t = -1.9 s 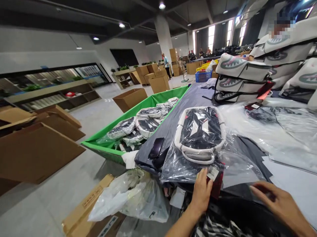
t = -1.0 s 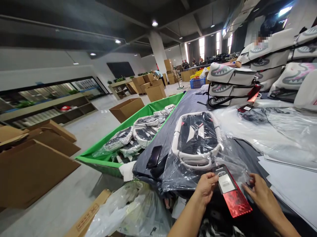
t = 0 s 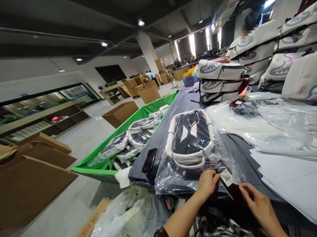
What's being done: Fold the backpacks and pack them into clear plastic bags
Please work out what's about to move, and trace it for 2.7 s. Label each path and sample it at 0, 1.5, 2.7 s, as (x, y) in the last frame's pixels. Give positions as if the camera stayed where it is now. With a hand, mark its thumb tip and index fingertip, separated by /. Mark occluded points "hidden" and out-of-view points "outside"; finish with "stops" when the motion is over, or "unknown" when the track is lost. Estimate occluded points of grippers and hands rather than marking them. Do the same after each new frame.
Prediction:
left hand: (220, 174)/(218, 180) (211, 175)/(215, 177) (218, 182)/(225, 179)
right hand: (236, 185)/(239, 188) (218, 199)/(224, 195) (237, 204)/(235, 204)

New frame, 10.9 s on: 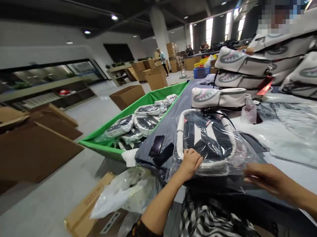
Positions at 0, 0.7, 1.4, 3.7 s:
left hand: (202, 157)/(201, 162) (203, 160)/(200, 163) (189, 161)/(187, 161) (182, 158)/(184, 158)
right hand: (245, 174)/(254, 178) (218, 158)/(224, 151) (222, 167)/(225, 157) unknown

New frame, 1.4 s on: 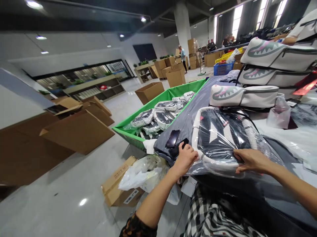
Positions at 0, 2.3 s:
left hand: (201, 158)/(199, 157) (195, 154)/(196, 154)

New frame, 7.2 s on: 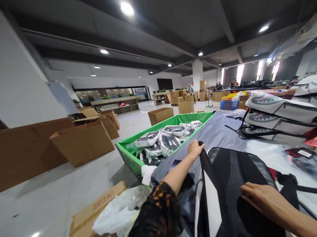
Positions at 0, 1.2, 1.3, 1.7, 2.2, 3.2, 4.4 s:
white shark-print backpack with black back: (238, 194) (244, 203) (244, 201) (245, 193) (243, 192) (240, 195) (229, 187)
left hand: (204, 146)/(201, 146) (222, 152)/(219, 150) (223, 152)/(219, 150) (264, 174)/(266, 167) (264, 175)/(266, 172) outside (219, 169)/(203, 150)

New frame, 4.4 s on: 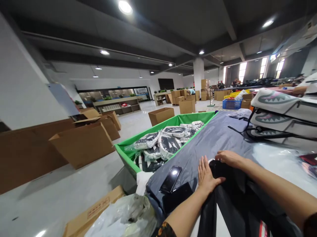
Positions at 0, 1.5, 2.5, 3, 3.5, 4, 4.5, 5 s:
white shark-print backpack with black back: (237, 204) (252, 212) outside outside (243, 223) (241, 217) stops
left hand: (223, 180)/(205, 156) (228, 172)/(220, 158) (223, 185)/(228, 185) (257, 205)/(242, 180) (249, 193)/(241, 175) (241, 177)/(236, 165) outside outside/(246, 223)
right hand: (223, 159)/(218, 161) (274, 164)/(274, 172) (255, 196)/(251, 187) (248, 181)/(245, 177) (258, 177)/(253, 169) (247, 203)/(238, 184) (234, 211)/(231, 200) outside

